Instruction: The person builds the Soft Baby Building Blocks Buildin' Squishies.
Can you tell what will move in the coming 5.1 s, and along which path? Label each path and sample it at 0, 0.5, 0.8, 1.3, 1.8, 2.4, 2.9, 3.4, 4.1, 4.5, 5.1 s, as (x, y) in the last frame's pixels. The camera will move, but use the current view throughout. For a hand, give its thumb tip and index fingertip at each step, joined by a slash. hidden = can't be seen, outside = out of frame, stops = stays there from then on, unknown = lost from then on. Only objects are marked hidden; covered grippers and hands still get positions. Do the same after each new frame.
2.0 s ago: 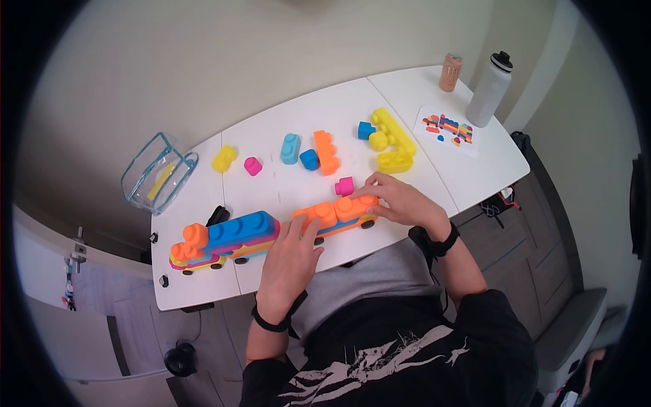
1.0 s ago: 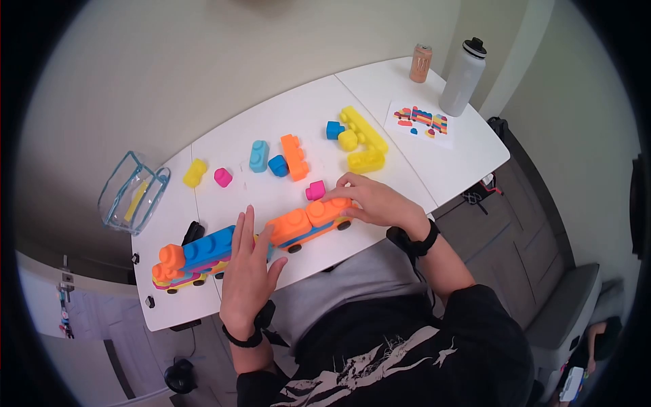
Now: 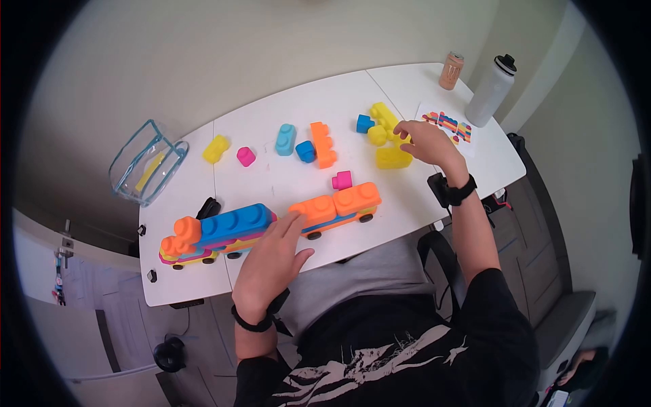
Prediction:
yellow two-stud block: (393, 158) (389, 152) (368, 175) (319, 198) (315, 201) stops
yellow single-stud block: (377, 135) (377, 135) (377, 135) (377, 135) (377, 135) (375, 136) (372, 133) (347, 188) (346, 197) stops
left hand: (310, 251)/(303, 213) (307, 250)/(302, 214) (313, 233)/(306, 198) (300, 219)/(301, 191) (293, 226)/(305, 187) (310, 233)/(305, 190) (312, 237)/(304, 196) (314, 239)/(309, 197) (314, 238)/(316, 195) (308, 240)/(305, 197) (310, 240)/(306, 210)
right hand: (404, 146)/(398, 131) (395, 162)/(386, 134) (371, 190)/(367, 150) (363, 198)/(356, 169) (369, 200)/(364, 185) (385, 141)/(372, 125) (377, 136)/(373, 122) (359, 189)/(346, 174) (351, 201)/(341, 183) (382, 148)/(376, 136) (369, 130)/(369, 116)

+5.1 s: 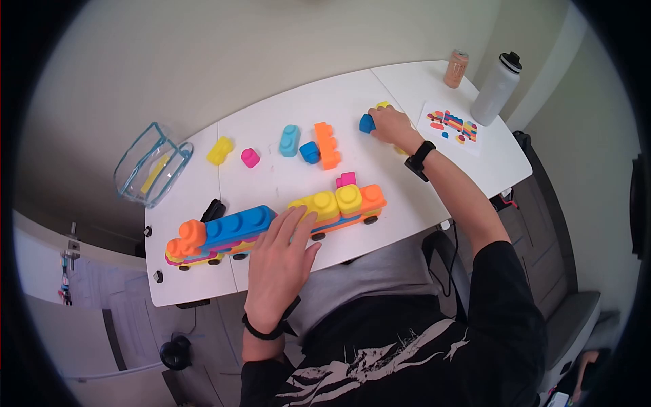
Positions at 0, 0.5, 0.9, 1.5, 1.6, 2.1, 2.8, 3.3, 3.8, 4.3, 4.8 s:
blue single-stud block: (367, 123) (365, 125) (368, 129) (372, 188) (371, 189) (371, 193) (371, 193) (371, 193) (371, 193) (371, 193) hidden
long yellow four-stud block: (391, 122) (391, 122) (391, 122) (391, 122) (391, 122) (391, 122) (397, 123) (367, 134) (344, 191) (338, 189) (332, 186)
left hand: (313, 244)/(309, 214) (316, 241)/(314, 207) (316, 240)/(312, 209) (315, 244)/(309, 214) (317, 243)/(312, 215) (313, 245)/(309, 214) (313, 248)/(311, 216) (306, 243)/(300, 209) (303, 239)/(295, 189) (308, 236)/(292, 188) (304, 236)/(289, 189)
right hand: (374, 129)/(373, 116) (368, 132)/(368, 115) (366, 138)/(362, 117) (372, 201)/(363, 175) (371, 201)/(363, 176) (393, 162)/(392, 137) (414, 144)/(414, 131) (413, 145)/(407, 128) (379, 188)/(366, 170) (378, 187)/(363, 169) (365, 142)/(348, 129)

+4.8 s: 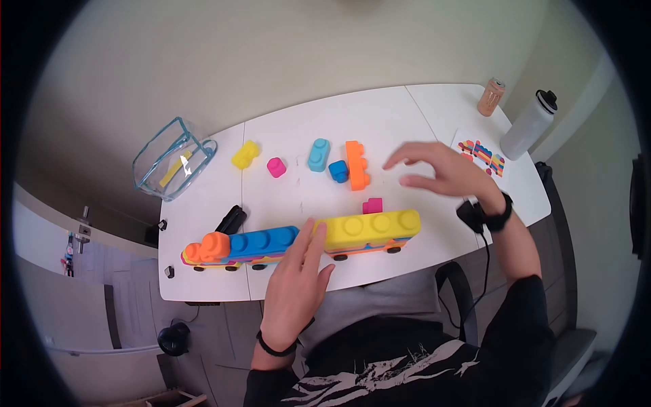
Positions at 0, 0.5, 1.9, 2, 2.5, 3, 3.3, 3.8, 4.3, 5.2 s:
toy block train on wheels: (294, 244) (294, 244) (294, 244) (294, 244) (294, 244) (290, 243) (292, 244) (291, 245) (286, 250) (367, 230)
yellow two-stud block: hidden hidden hidden hidden hidden (349, 246) (353, 250) (351, 251) (347, 256) (434, 225)
blue single-stud block: hidden hidden hidden hidden hidden (406, 242) (405, 247) (403, 251) (399, 252) (486, 213)
long yellow four-stud block: (368, 227) (368, 227) (368, 227) (368, 227) (368, 227) (373, 241) (375, 247) (371, 253) (362, 255) (454, 218)
light blue two-stud block: (318, 155) (318, 153) (365, 221) (363, 223) (365, 223) (366, 223) (368, 225) (366, 230) (364, 230) (473, 199)
pink single-stud block: (372, 206) (372, 206) (372, 206) (372, 206) (373, 207) (407, 192) (427, 195) (437, 204) (405, 218) (502, 175)
left hand: (330, 266)/(322, 222) (310, 269)/(307, 239) (342, 257)/(348, 215) (341, 259)/(347, 216) (338, 262)/(343, 221) (340, 260)/(347, 220) (344, 264)/(348, 225) (342, 265)/(346, 228) (341, 267)/(344, 228) (307, 286)/(304, 263)
right hand: (402, 181)/(387, 165) (326, 139)/(313, 141) (382, 227)/(377, 209) (381, 227)/(377, 209) (377, 210)/(363, 203) (407, 192)/(401, 183) (428, 197)/(418, 183) (435, 209)/(430, 180) (404, 230)/(399, 198) (498, 183)/(498, 157)

